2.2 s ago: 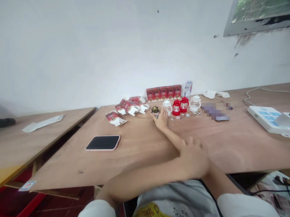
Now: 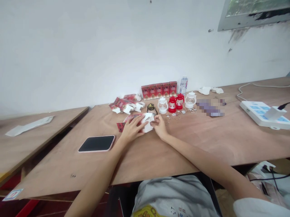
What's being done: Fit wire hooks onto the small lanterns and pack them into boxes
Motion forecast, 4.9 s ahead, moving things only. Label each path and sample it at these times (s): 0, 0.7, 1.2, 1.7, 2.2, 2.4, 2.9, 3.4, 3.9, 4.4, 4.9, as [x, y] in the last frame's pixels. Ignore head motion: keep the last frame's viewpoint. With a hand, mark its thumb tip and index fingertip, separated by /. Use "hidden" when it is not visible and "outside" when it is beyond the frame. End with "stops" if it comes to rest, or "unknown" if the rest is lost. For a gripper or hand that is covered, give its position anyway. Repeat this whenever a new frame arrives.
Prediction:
left hand: [143, 130]/[148, 122] [144, 130]/[146, 123] [144, 128]/[144, 121] [144, 129]/[145, 124] [145, 129]/[145, 121] [146, 128]/[144, 119] [144, 129]/[144, 123] [146, 130]/[146, 119] [146, 129]/[144, 118] [145, 130]/[141, 120] [147, 131]/[144, 121]
right hand: [150, 124]/[154, 120] [148, 124]/[147, 121] [150, 124]/[146, 120] [151, 126]/[147, 117] [149, 123]/[146, 121] [149, 121]/[149, 116] [146, 126]/[146, 122] [146, 125]/[149, 121] [147, 123]/[149, 120] [145, 124]/[148, 120] [146, 128]/[143, 119]

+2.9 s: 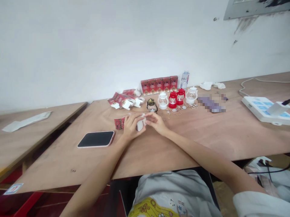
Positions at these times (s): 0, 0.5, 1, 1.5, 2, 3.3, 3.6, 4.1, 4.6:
bronze mini lantern: [152, 105] [152, 105] [152, 105] [152, 105] [152, 105] [152, 105] [151, 106] [152, 88] [136, 101]
red cardboard lantern box: [135, 122] [136, 122] [138, 121] [139, 122] [140, 122] [143, 118] [141, 117] [141, 117] [142, 119]
left hand: [144, 124]/[144, 119] [146, 126]/[146, 115] [146, 125]/[144, 113] [145, 126]/[141, 116] [147, 127]/[144, 116] [145, 123]/[135, 112] [143, 123]/[131, 112] [143, 123]/[132, 111] [145, 124]/[133, 111]
right hand: [146, 122]/[146, 117] [145, 121]/[149, 117] [147, 119]/[148, 115] [145, 120]/[147, 116] [146, 123]/[143, 115] [148, 116]/[147, 111] [150, 107]/[150, 96] [156, 81]/[155, 70] [137, 106]/[131, 92]

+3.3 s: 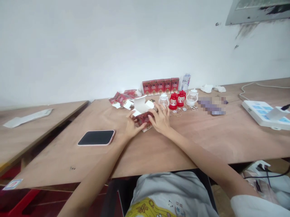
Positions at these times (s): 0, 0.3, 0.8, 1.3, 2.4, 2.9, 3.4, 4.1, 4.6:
bronze mini lantern: [153, 105] [152, 106] [154, 89] [139, 101] [140, 104] [143, 112] [150, 113] hidden hidden
red cardboard lantern box: [144, 119] [142, 117] [140, 118] [140, 120] [142, 120] [142, 121] [146, 124] [143, 124] [145, 120]
left hand: [146, 124]/[136, 112] [143, 123]/[132, 112] [144, 123]/[133, 111] [145, 124]/[135, 111] [146, 124]/[134, 108] [147, 125]/[138, 111] [148, 130]/[144, 111] [148, 128]/[136, 108] [150, 132]/[147, 117]
right hand: [149, 116]/[148, 112] [151, 108]/[151, 97] [157, 82]/[157, 72] [139, 106]/[134, 93] [138, 109]/[136, 99] [141, 110]/[141, 108] [150, 108]/[152, 92] [144, 111]/[139, 112] [149, 122]/[142, 112]

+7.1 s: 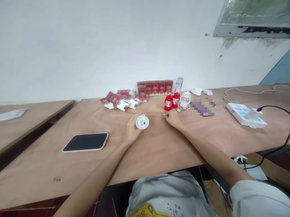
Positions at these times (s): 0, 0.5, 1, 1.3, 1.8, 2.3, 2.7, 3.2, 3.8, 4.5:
right hand: [165, 115]/[165, 117] [163, 119]/[161, 119] [158, 116]/[157, 114] [151, 124]/[149, 123] [153, 120]/[150, 119] [166, 113]/[164, 112] [165, 113]/[163, 113] [154, 114]/[154, 113] [147, 123]/[144, 123] [166, 110]/[163, 110]

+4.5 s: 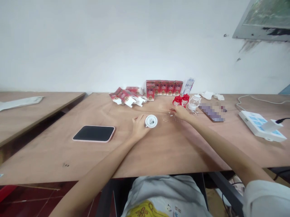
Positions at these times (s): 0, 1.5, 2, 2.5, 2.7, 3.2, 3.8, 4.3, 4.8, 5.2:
white mini lantern: [151, 121] [146, 119] [146, 117] [147, 118] [147, 119] [149, 120] [149, 121] stops
left hand: [152, 124]/[151, 117] [148, 120]/[146, 115] [149, 120]/[145, 111] [149, 121]/[146, 113] [149, 121]/[147, 113] [151, 123]/[149, 117] [152, 123]/[150, 118] stops
right hand: [173, 111]/[170, 111] [155, 125]/[148, 118] [187, 109]/[184, 107] [178, 112]/[178, 112] [173, 108]/[174, 110] [155, 120]/[155, 118] [154, 121]/[151, 120] [154, 122]/[156, 122] [155, 119]/[156, 117] [155, 120]/[152, 120]

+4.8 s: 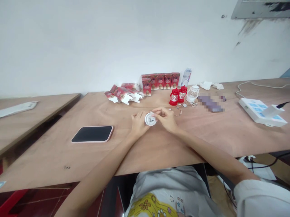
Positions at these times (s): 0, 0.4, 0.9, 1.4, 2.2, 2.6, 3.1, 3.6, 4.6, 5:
right hand: [151, 115]/[152, 113] [152, 115]/[149, 116] [153, 114]/[151, 114] [152, 116]/[150, 116] [173, 108]/[170, 107] [184, 109]/[181, 104] [184, 106]/[183, 103] [180, 104]/[180, 103] [157, 120]/[155, 118] [155, 120]/[154, 121]

